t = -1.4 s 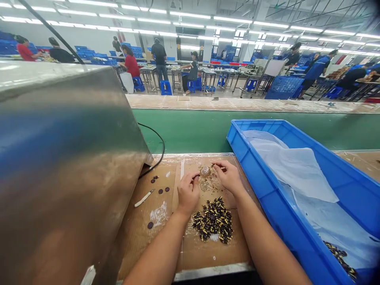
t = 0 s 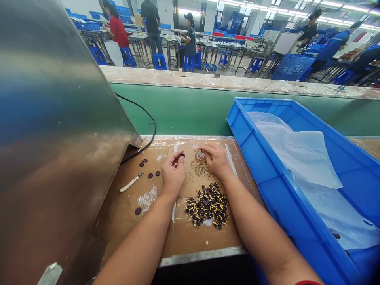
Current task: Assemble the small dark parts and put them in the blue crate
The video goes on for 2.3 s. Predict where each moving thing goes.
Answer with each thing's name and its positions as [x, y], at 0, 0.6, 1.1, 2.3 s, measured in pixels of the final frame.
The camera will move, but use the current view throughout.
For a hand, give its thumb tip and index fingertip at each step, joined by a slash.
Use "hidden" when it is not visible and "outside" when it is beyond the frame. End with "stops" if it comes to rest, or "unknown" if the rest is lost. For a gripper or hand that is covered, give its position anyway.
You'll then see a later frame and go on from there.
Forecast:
small black and yellow part: [200, 150] [203, 158] [204, 159] [194, 162]
small dark round disc: [182, 156] [190, 158] [195, 159] [190, 160]
left hand: [183, 156]/[183, 151] [192, 160]/[189, 156] [195, 163]/[192, 160] [190, 162]/[187, 160]
right hand: [205, 150]/[197, 150] [207, 157]/[204, 155] [207, 156]/[206, 157] [196, 168]/[194, 163]

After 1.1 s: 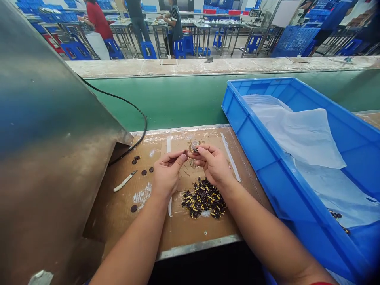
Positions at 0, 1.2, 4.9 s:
small black and yellow part: [195, 150] [183, 155] hidden
right hand: [197, 148]/[197, 149] [186, 161]/[184, 156] [348, 284]/outside

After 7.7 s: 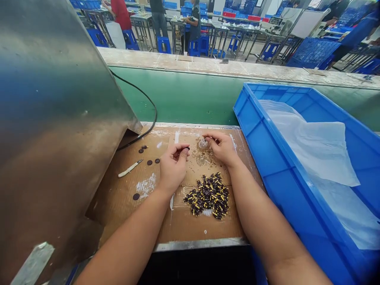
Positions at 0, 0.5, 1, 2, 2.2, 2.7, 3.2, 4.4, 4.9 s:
small black and yellow part: [204, 137] [204, 138] [210, 134] [203, 152] [205, 152] [204, 150] [208, 147] [201, 150] [194, 154]
small dark round disc: [188, 148] [186, 147] [184, 147] [196, 150] [196, 152] [198, 153] [198, 153] [188, 150] [187, 151]
left hand: [188, 149]/[188, 146] [186, 149]/[186, 144] [185, 147]/[183, 142] [197, 155]/[194, 147] [197, 155]/[194, 150] [198, 157]/[196, 154] [198, 158]/[196, 155] [187, 151]/[186, 150] [187, 152]/[184, 151]
right hand: [207, 139]/[203, 137] [207, 140]/[202, 138] [213, 136]/[212, 133] [206, 150]/[205, 149] [207, 149]/[207, 148] [206, 149]/[206, 150] [210, 147]/[207, 150] [205, 152]/[202, 149] [197, 159]/[196, 152]

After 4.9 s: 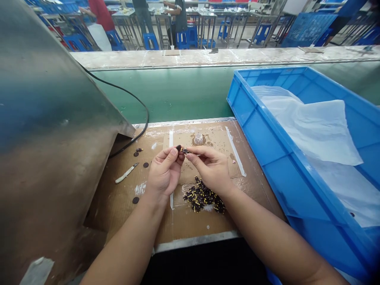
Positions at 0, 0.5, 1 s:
left hand: [178, 151]/[176, 149] [179, 152]/[178, 150] [185, 154]/[183, 149]

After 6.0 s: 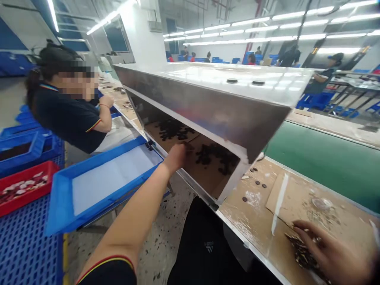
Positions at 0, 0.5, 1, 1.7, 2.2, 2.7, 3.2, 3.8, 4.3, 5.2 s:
small black and yellow part: hidden [353, 215] [337, 200] [331, 199] [332, 200] [356, 204] [354, 217] [349, 216] [352, 218] [356, 217]
small dark round disc: hidden hidden hidden [307, 189] [304, 187] [304, 189] [326, 207] [341, 220] [346, 220] [332, 206]

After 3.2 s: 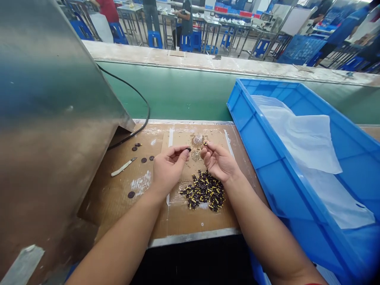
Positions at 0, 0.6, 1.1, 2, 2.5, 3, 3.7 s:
small black and yellow part: [205, 143] [201, 147] [202, 146] [198, 148] [196, 150] [193, 150] [191, 152]
small dark round disc: [188, 149] [196, 155] [196, 154] [185, 149] [191, 150] [185, 149] [186, 150]
left hand: [189, 153]/[188, 148] [197, 160]/[197, 157] [196, 161]/[195, 155] [185, 150]/[184, 149] [191, 155]/[189, 149] [185, 151]/[181, 149] [188, 153]/[184, 151]
right hand: [207, 144]/[207, 143] [204, 146]/[204, 144] [204, 146]/[203, 148] [202, 148]/[199, 146] [199, 153]/[198, 149] [195, 157]/[195, 150] [194, 159]/[193, 152]

